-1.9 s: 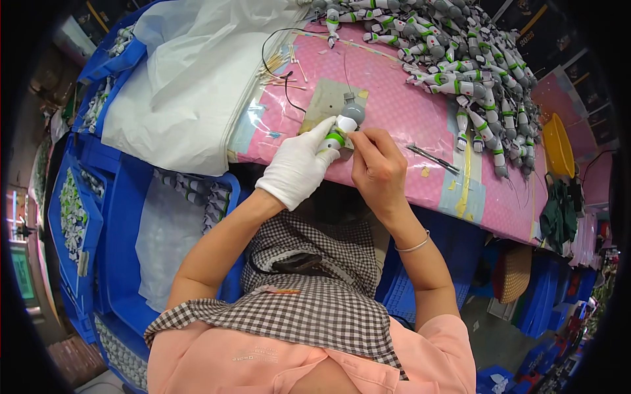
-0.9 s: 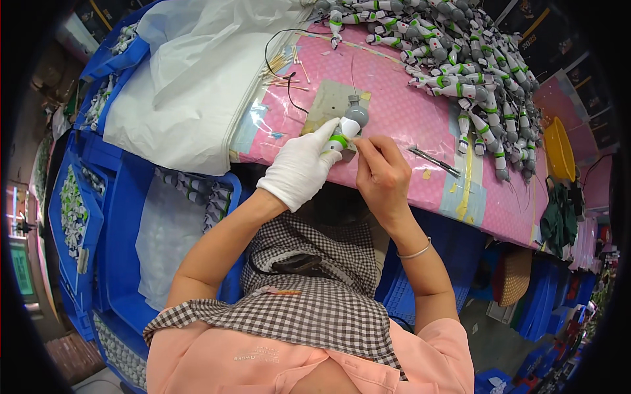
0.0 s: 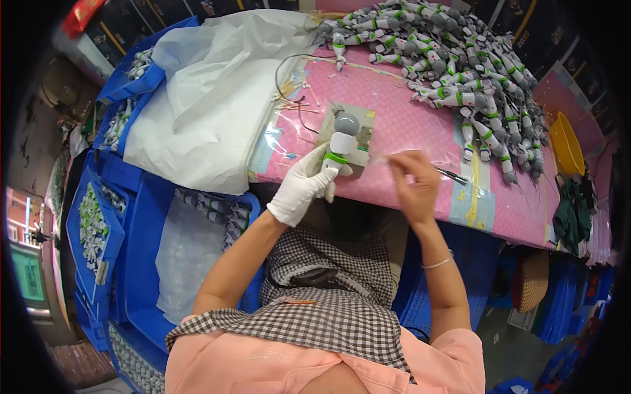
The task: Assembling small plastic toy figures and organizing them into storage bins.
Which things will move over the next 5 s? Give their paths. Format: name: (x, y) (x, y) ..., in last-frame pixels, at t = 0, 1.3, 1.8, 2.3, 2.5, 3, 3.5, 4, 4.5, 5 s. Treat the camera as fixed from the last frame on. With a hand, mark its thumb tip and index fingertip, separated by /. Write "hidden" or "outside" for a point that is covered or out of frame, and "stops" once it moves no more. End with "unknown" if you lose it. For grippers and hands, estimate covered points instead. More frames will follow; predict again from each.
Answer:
white and green toy arm: (337, 156) (333, 200) (336, 174) (339, 170) (338, 170) (235, 220) (237, 314) hidden hidden hidden
white and green toy arm: (459, 99) (459, 99) (459, 99) (459, 99) (459, 99) hidden hidden hidden (449, 95) (311, 116)
wooden cotton swab: (382, 158) hidden hidden hidden hidden hidden hidden (406, 153) stops
left hand: (335, 167)/(339, 147) (354, 197)/(348, 192) (344, 153)/(351, 159) (346, 149)/(355, 154) (345, 149)/(354, 154) (216, 197)/(230, 193) (237, 320)/(236, 316) (239, 314)/(239, 306) (260, 194)/(259, 180) (306, 107)/(305, 97)
right hand: (394, 163)/(393, 156) (395, 145)/(388, 143) (379, 142)/(376, 151) (382, 136)/(382, 147) (379, 137)/(381, 147) (242, 238)/(235, 211) (289, 178)/(277, 162) (486, 111)/(487, 102) (449, 103)/(446, 93) (426, 143)/(428, 139)

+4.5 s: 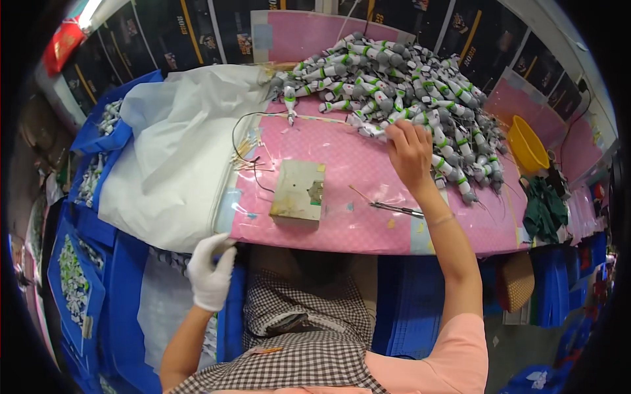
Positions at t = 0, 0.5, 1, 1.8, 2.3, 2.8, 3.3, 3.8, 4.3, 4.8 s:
white and green toy arm: (392, 132) (257, 176) (269, 203) (275, 212) (271, 210) (273, 207) (298, 261) (293, 227) (298, 223) (246, 253)
wooden cotton swab: (360, 194) (360, 194) (296, 196) (292, 210) (306, 198) (359, 179) hidden hidden hidden hidden
left hand: (225, 251)/(222, 238) (255, 168)/(254, 158) (268, 212)/(256, 200) (278, 229)/(261, 212) (272, 225)/(255, 205) (240, 178)/(276, 168) (294, 232)/(314, 240) (300, 211)/(306, 210) (303, 206)/(310, 207) (223, 238)/(238, 234)
right hand: (394, 139)/(390, 130) (377, 181)/(379, 176) (300, 206)/(300, 197) (294, 216)/(296, 214) (315, 196)/(313, 192) (363, 174)/(365, 166) (349, 189)/(342, 183) (332, 192)/(334, 191) (330, 189)/(335, 193) (250, 277)/(238, 256)

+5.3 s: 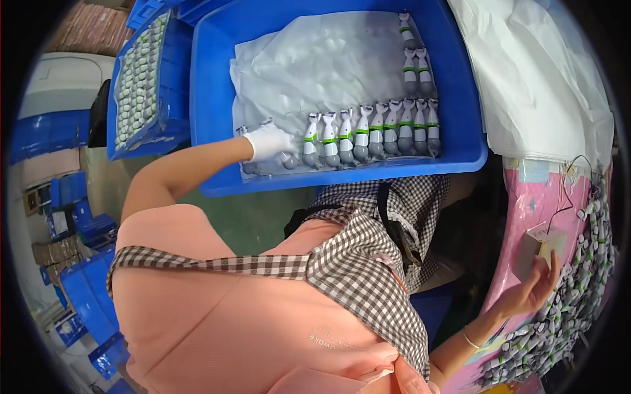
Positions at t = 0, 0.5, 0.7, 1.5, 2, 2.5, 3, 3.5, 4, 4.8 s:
white and green toy arm: (281, 146) hidden hidden hidden hidden hidden hidden hidden hidden (309, 139)
white and green toy arm: (556, 291) (556, 291) (558, 287) (562, 264) (546, 268) (508, 282) (526, 274) (530, 277) (532, 277) (295, 100)
left hand: (282, 151)/(284, 147) (294, 145)/(309, 142) (395, 106)/(416, 103) (579, 235)/(576, 239) (568, 230)/(560, 259) (532, 259)/(513, 274) (532, 273)/(527, 266) (539, 272)/(530, 272) (539, 272)/(532, 270) (301, 115)/(303, 104)
right hand: (542, 268)/(555, 255) (543, 310)/(548, 309) (545, 297)/(551, 299) (527, 300)/(542, 273) (509, 284)/(524, 277) (537, 305)/(541, 293) (533, 277)/(533, 274) (533, 275)/(529, 274) (536, 274)/(533, 278) (554, 289)/(557, 291)

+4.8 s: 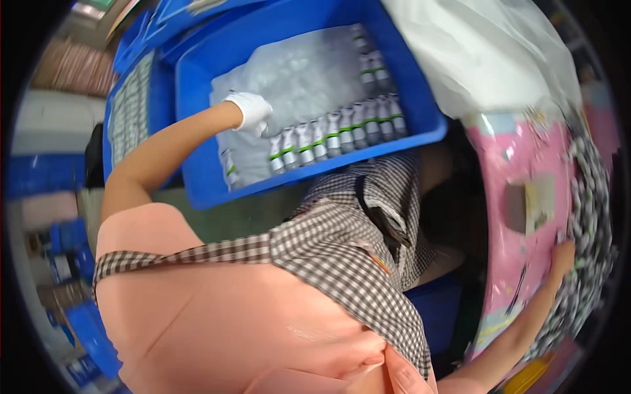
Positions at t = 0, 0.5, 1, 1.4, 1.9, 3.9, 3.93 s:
white and green toy arm: (259, 118) (259, 159) hidden hidden hidden (267, 147) (267, 147)
white and green toy arm: hidden hidden (494, 161) (533, 190) (500, 218) (266, 76) (257, 89)
left hand: (268, 132)/(269, 123) (264, 174)/(269, 173) (492, 119)/(495, 130) (542, 160)/(546, 161) (526, 180)/(520, 223) (283, 86)/(278, 77) (268, 96)/(263, 86)
right hand: (561, 242)/(566, 244) (598, 217)/(597, 215) (481, 192)/(494, 185) (503, 241)/(524, 216) (543, 237)/(539, 219) (553, 212)/(553, 198) (554, 215)/(555, 201)

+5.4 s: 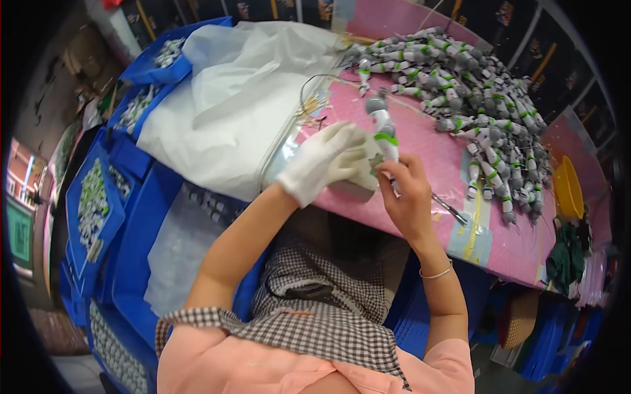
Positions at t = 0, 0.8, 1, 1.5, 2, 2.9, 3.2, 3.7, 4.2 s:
white and green toy arm: (385, 136) (326, 177) (332, 204) (346, 233) (345, 197) (173, 226) (199, 230) hidden hidden
left hand: (345, 128)/(360, 130) (304, 138)/(337, 146) (311, 159)/(348, 174) (362, 219)/(365, 226) (356, 184)/(360, 186) (187, 221)/(181, 217) (211, 235)/(213, 232) (206, 231)/(211, 220) (218, 136)/(213, 123)
right hand: (379, 179)/(385, 164) (340, 222)/(337, 209) (382, 161)/(372, 160) (392, 169)/(385, 166) (385, 173)/(386, 170) (437, 169)/(432, 159) (455, 166)/(451, 159) (498, 195)/(499, 189) (477, 160)/(488, 156)

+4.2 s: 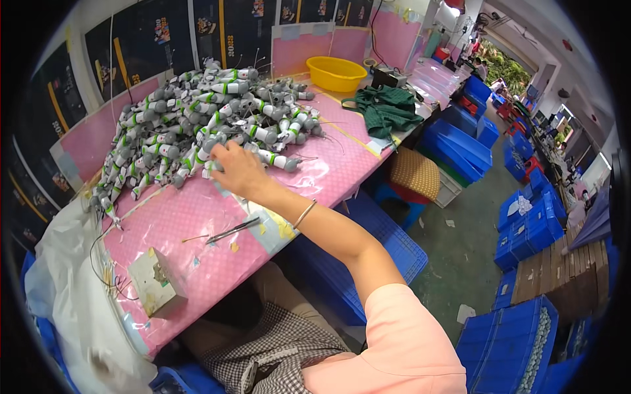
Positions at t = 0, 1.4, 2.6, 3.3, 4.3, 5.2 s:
white and green toy arm: (225, 169) (160, 309) (171, 312) outside hidden hidden
white and green toy arm: hidden (191, 199) (191, 199) (215, 170) (145, 302) (130, 324)
left hand: (101, 355)/(91, 350) (123, 299)/(148, 281) (157, 297)/(169, 291) outside (144, 380)/(128, 376) (114, 313)/(126, 292)
right hand: (214, 173)/(219, 159) (175, 267)/(173, 274) (171, 264)/(178, 272) (222, 187)/(209, 164) (140, 260)/(139, 281) (183, 331)/(164, 327)

